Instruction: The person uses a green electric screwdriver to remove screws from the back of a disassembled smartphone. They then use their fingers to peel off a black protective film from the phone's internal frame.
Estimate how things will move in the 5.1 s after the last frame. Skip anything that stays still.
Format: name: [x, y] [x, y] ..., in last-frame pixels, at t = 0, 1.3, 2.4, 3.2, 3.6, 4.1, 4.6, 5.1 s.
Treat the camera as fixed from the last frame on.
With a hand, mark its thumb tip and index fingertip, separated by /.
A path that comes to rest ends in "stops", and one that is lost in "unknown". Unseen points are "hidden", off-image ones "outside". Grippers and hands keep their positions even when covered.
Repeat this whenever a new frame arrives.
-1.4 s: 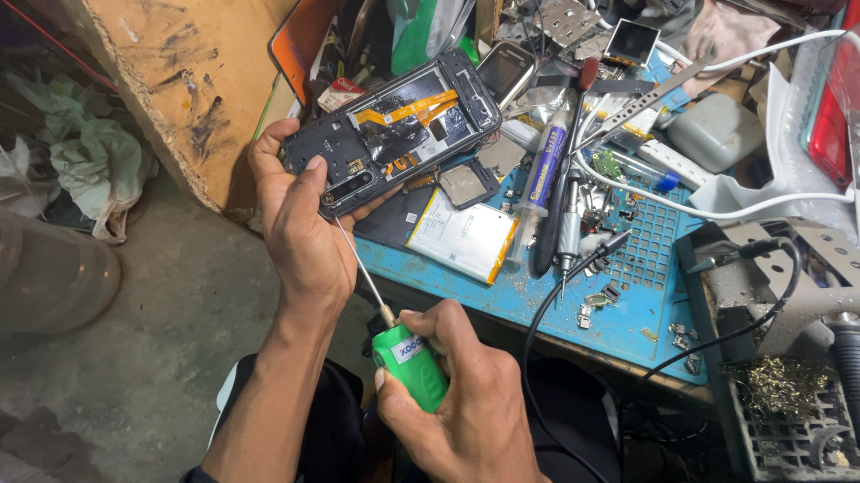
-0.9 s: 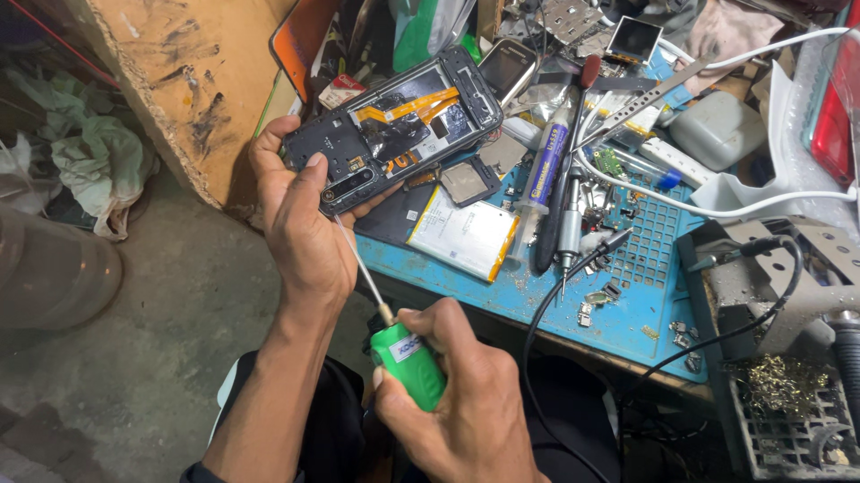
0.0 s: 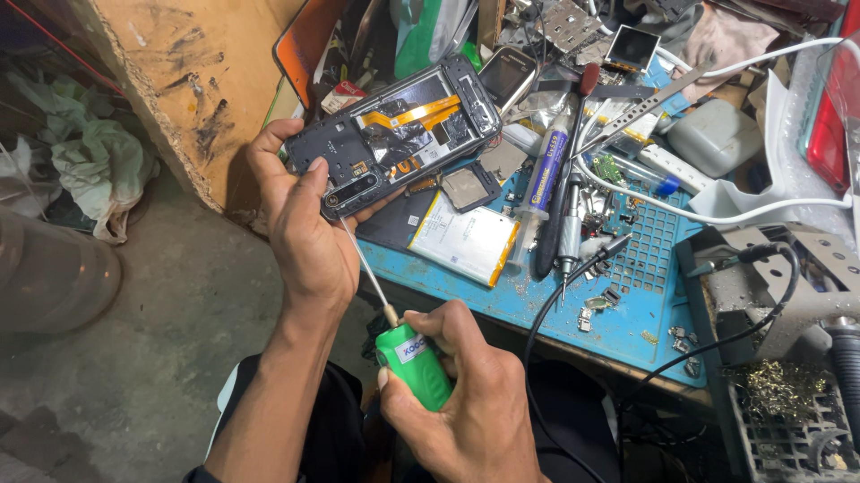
disassembled black smartphone: [392, 137] [422, 157] [422, 155] [498, 133] [547, 123] [561, 118] [526, 128] [405, 120]
green electric screwdriver: [419, 374] [415, 350] [454, 286] [483, 231] [525, 228] [537, 226] [525, 234] [469, 255]
left hand: [316, 163]/[293, 117] [345, 156]/[353, 177] [321, 152]/[336, 180] [365, 181]/[366, 174] [332, 150]/[338, 162] [368, 170]/[288, 113] [339, 136]/[324, 110] [342, 159]/[331, 121]
right hand: [388, 375]/[417, 330] [380, 345]/[415, 293] [451, 240]/[466, 192] [481, 179]/[516, 129] [526, 178]/[565, 127] [541, 176]/[579, 124] [527, 186]/[548, 131] [448, 208]/[462, 154]

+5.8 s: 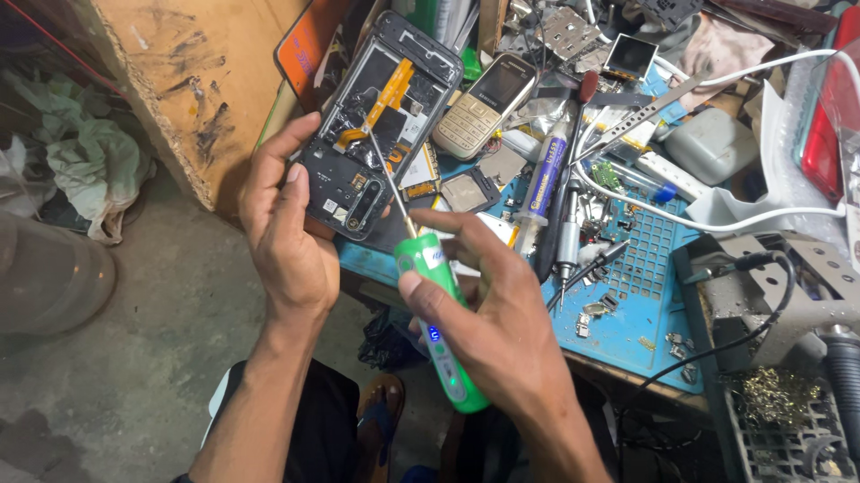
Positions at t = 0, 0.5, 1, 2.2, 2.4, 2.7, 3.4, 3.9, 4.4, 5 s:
disassembled black smartphone: [378, 126] [385, 127] [429, 139] [396, 159] [394, 159] [393, 158] [387, 151] [385, 150] [353, 133] [338, 135]
green electric screwdriver: [438, 315] [425, 376] [428, 343] [431, 339] [428, 341] [429, 337] [425, 342] [428, 336] [440, 368] [446, 387]
left hand: [299, 168]/[311, 119] [340, 173]/[328, 117] [388, 192]/[367, 134] [387, 207]/[365, 128] [381, 215]/[357, 129] [383, 212]/[357, 135] [375, 216]/[350, 134] [379, 206]/[353, 128] [363, 182]/[319, 119] [368, 184]/[309, 136]
right hand: [408, 285]/[419, 224] [401, 347]/[412, 280] [423, 307]/[428, 240] [438, 303]/[445, 249] [434, 303]/[442, 250] [433, 297]/[441, 246] [423, 301]/[431, 249] [427, 291]/[434, 243] [430, 330]/[446, 273] [425, 353]/[433, 295]

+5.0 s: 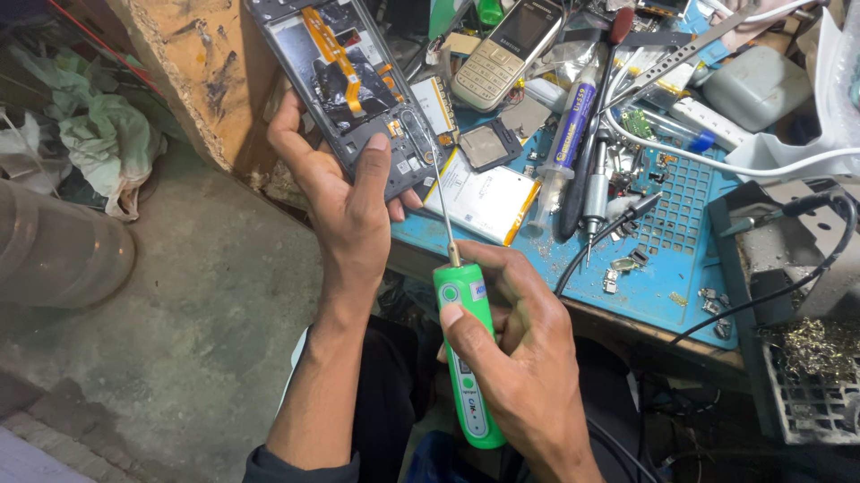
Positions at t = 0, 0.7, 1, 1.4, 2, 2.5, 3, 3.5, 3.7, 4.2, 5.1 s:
green electric screwdriver: [469, 347] [472, 361] [472, 361] [469, 363] [477, 357] [476, 360] [475, 363] [475, 365] [475, 365] [478, 363] [489, 358]
left hand: [377, 135]/[312, 87] [365, 134]/[296, 95] [366, 134]/[294, 97] [365, 131]/[291, 95] [369, 133]/[297, 98] [370, 135]/[298, 97] [371, 135]/[299, 97] [372, 131]/[300, 95] [373, 133]/[300, 92] stops
right hand: [445, 313]/[451, 254] [447, 330]/[455, 274] [445, 324]/[460, 275] [444, 327]/[477, 289] [451, 313]/[483, 285] [451, 321]/[480, 291] [450, 322]/[478, 286] [448, 321]/[475, 292] [451, 324]/[477, 295] [451, 322]/[478, 293] [459, 306]/[489, 276]

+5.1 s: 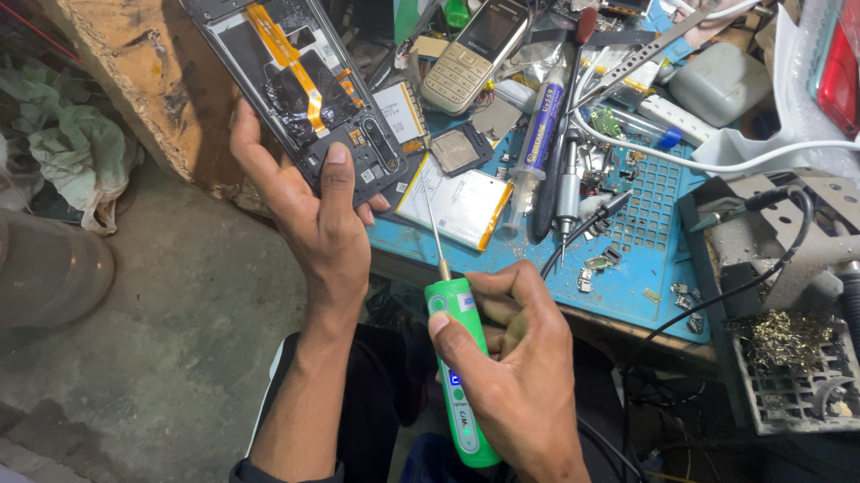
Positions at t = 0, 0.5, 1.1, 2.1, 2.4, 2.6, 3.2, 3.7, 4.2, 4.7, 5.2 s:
green electric screwdriver: [461, 365] [453, 370] [442, 391] [446, 394] [443, 395] [451, 391] [446, 393] [441, 396] [445, 393] [457, 389] [454, 390]
left hand: [335, 143]/[262, 101] [336, 146]/[262, 103] [315, 154]/[268, 104] [316, 149]/[268, 102] [318, 150]/[272, 102] [319, 149]/[272, 102] [321, 160]/[276, 108] [318, 150]/[272, 103] stops
right hand: [430, 315]/[460, 283] [426, 327]/[453, 299] [408, 358]/[433, 319] [417, 362]/[440, 325] [414, 368]/[436, 327] [421, 359]/[442, 321] [421, 363]/[442, 320] [415, 367]/[433, 331] [416, 365]/[437, 327] [424, 356]/[445, 319] [424, 360]/[447, 324]

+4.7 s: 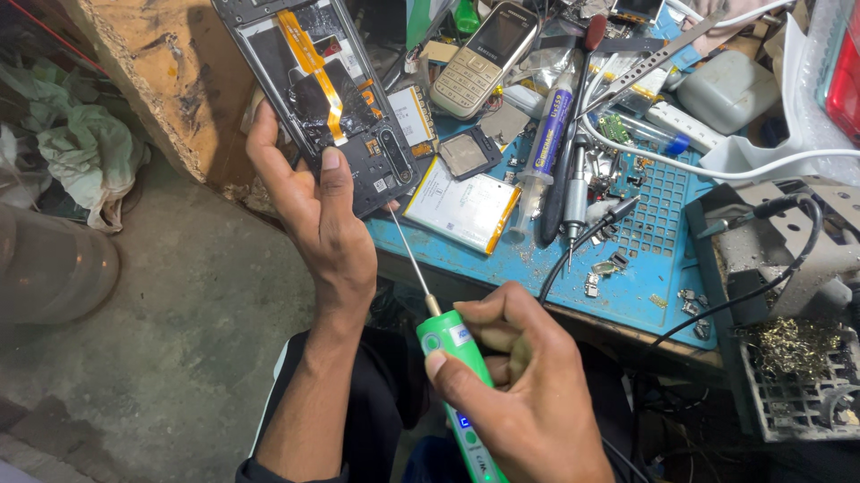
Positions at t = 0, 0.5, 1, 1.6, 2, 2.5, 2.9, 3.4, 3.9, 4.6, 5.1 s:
disassembled black smartphone: [317, 99] [316, 101] [315, 101] [324, 100] [339, 103] [382, 132] [378, 135] [423, 142] [477, 152] [506, 164] [497, 176]
green electric screwdriver: [464, 393] [460, 394] [461, 395] [466, 386] [441, 372] [435, 371] [426, 382] [526, 259] [539, 224] [570, 235] [561, 243]
left hand: [328, 149]/[284, 105] [329, 151]/[281, 103] [327, 153]/[282, 101] [331, 152]/[292, 100] [340, 163]/[310, 125] [388, 157]/[391, 161] [347, 154]/[357, 172] [355, 155]/[368, 209] [347, 145]/[364, 155] [428, 173]/[405, 157] [495, 230]/[483, 203]
right hand: [431, 359]/[452, 321] [431, 363]/[454, 326] [433, 362]/[454, 319] [437, 349]/[466, 308] [412, 339]/[449, 297] [404, 343]/[441, 297] [404, 362]/[430, 309] [476, 211]/[532, 159] [484, 183]/[550, 133] [513, 197]/[577, 141] [505, 205]/[561, 152]

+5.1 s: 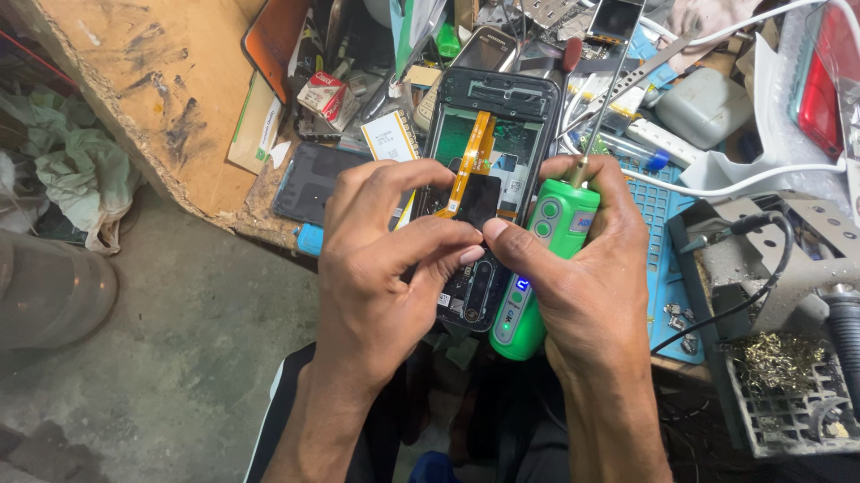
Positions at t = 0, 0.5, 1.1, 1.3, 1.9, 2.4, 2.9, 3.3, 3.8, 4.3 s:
disassembled black smartphone: [481, 199] [484, 197] [462, 208] [458, 214] [476, 207] [492, 194] [460, 209] [439, 224] [461, 216] [439, 232]
green electric screwdriver: [544, 263] [550, 261] [541, 265] [538, 266] [553, 268] [563, 260] [543, 265] [522, 271] [537, 269] [526, 277]
left hand: [480, 251]/[467, 227] [343, 175]/[345, 205] [480, 225]/[486, 172] [471, 219]/[478, 169] [453, 225]/[434, 223] [464, 219]/[442, 220] [458, 214]/[443, 191] [437, 219]/[425, 216] [314, 179]/[272, 170] [383, 187]/[417, 168]
right hand: [489, 227]/[542, 175] [498, 223]/[552, 171] [478, 237]/[528, 178] [481, 240]/[523, 174] [506, 231]/[540, 162] [505, 228]/[553, 157] [479, 236]/[525, 165] [458, 249]/[499, 179] [483, 236]/[525, 171] [467, 253]/[500, 178]

